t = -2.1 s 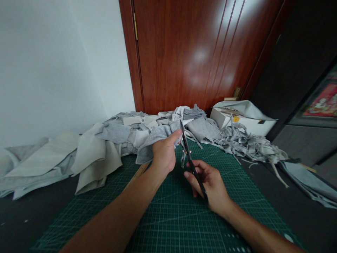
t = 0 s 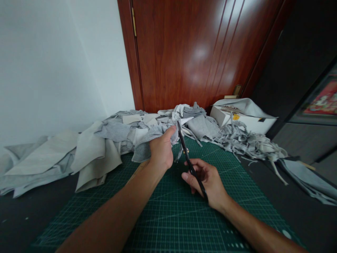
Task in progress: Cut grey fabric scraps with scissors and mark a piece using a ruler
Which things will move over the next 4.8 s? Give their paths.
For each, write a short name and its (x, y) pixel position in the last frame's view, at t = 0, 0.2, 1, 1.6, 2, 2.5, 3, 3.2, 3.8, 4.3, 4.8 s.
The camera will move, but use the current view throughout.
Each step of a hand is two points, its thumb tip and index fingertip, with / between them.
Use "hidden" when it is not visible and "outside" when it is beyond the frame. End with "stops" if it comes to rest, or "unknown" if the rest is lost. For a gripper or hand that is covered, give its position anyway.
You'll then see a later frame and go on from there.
black tailor's scissors: (188, 160) (187, 160) (189, 156) (195, 154) (204, 145) (208, 143) (206, 142) (207, 142) (206, 142) (204, 143) (189, 153)
heather grey fabric piece: (153, 139) (153, 139) (154, 140) (153, 140) (181, 150) (183, 148) (184, 147) (184, 148) (181, 149) (176, 147) (155, 132)
right hand: (179, 176)/(183, 168) (178, 179)/(183, 169) (180, 175)/(185, 166) (186, 164)/(189, 162) (193, 156)/(200, 152) (199, 155)/(203, 150) (199, 157)/(202, 150) (200, 156)/(202, 150) (196, 156)/(201, 150) (195, 159)/(198, 152) (183, 176)/(187, 165)

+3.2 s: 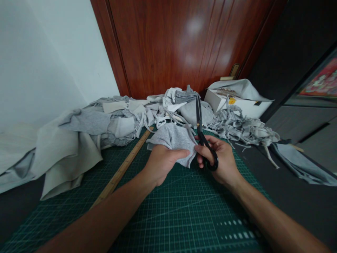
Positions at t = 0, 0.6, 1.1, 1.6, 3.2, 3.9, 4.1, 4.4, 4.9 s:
black tailor's scissors: (200, 131) (200, 131) (197, 133) (179, 147) (176, 155) stops
heather grey fabric piece: (174, 140) (171, 141) (164, 139) (135, 123) (130, 122) stops
left hand: (193, 151)/(191, 145) (198, 158)/(196, 143) (192, 145)/(188, 141) (163, 119)/(156, 116) stops
right hand: (192, 148)/(195, 141) (188, 149)/(194, 141) (186, 152)/(190, 144) (172, 175)/(177, 160) (166, 183)/(173, 167) stops

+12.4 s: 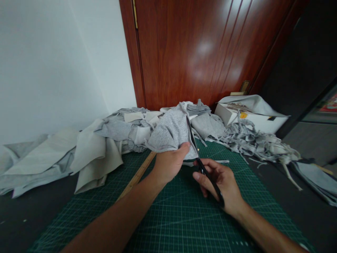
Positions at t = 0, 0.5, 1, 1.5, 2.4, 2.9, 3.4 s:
heather grey fabric piece: hidden hidden (173, 134) (174, 135) (174, 135) (173, 135) (163, 136)

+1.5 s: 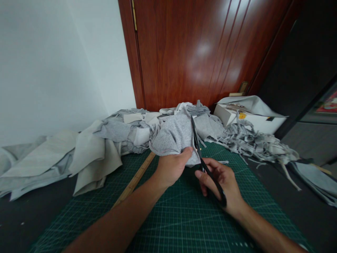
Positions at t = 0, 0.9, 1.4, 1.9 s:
black tailor's scissors: (200, 156) (200, 156) (199, 155) (194, 160)
heather grey fabric piece: (174, 136) (174, 136) (173, 136) (162, 137)
left hand: (192, 147)/(189, 146) (191, 147)/(189, 146) (190, 144)/(185, 137) (175, 126)/(172, 120)

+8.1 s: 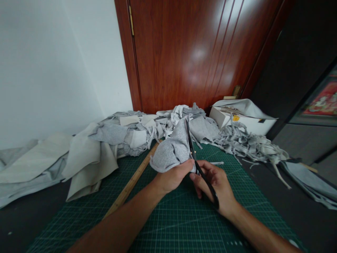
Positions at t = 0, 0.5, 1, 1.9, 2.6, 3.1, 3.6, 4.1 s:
black tailor's scissors: (194, 157) (194, 157) (189, 160) (187, 162) (191, 161) (192, 160) (190, 162) (193, 159)
heather grey fabric piece: (173, 149) (172, 148) (162, 137) (157, 135) (166, 138) (166, 140) (164, 138) (167, 140)
left hand: (194, 159)/(194, 170) (192, 152)/(193, 156) (172, 144)/(166, 133) (173, 136)/(164, 137) (185, 146)/(178, 142) (186, 149)/(181, 151) (183, 146)/(176, 143) (186, 149)/(184, 151)
right hand: (186, 176)/(189, 171) (186, 176)/(188, 171) (182, 180)/(185, 172) (181, 182)/(185, 174) (185, 181)/(188, 176) (192, 178)/(189, 176) (193, 177)/(190, 179) (196, 171)/(191, 175)

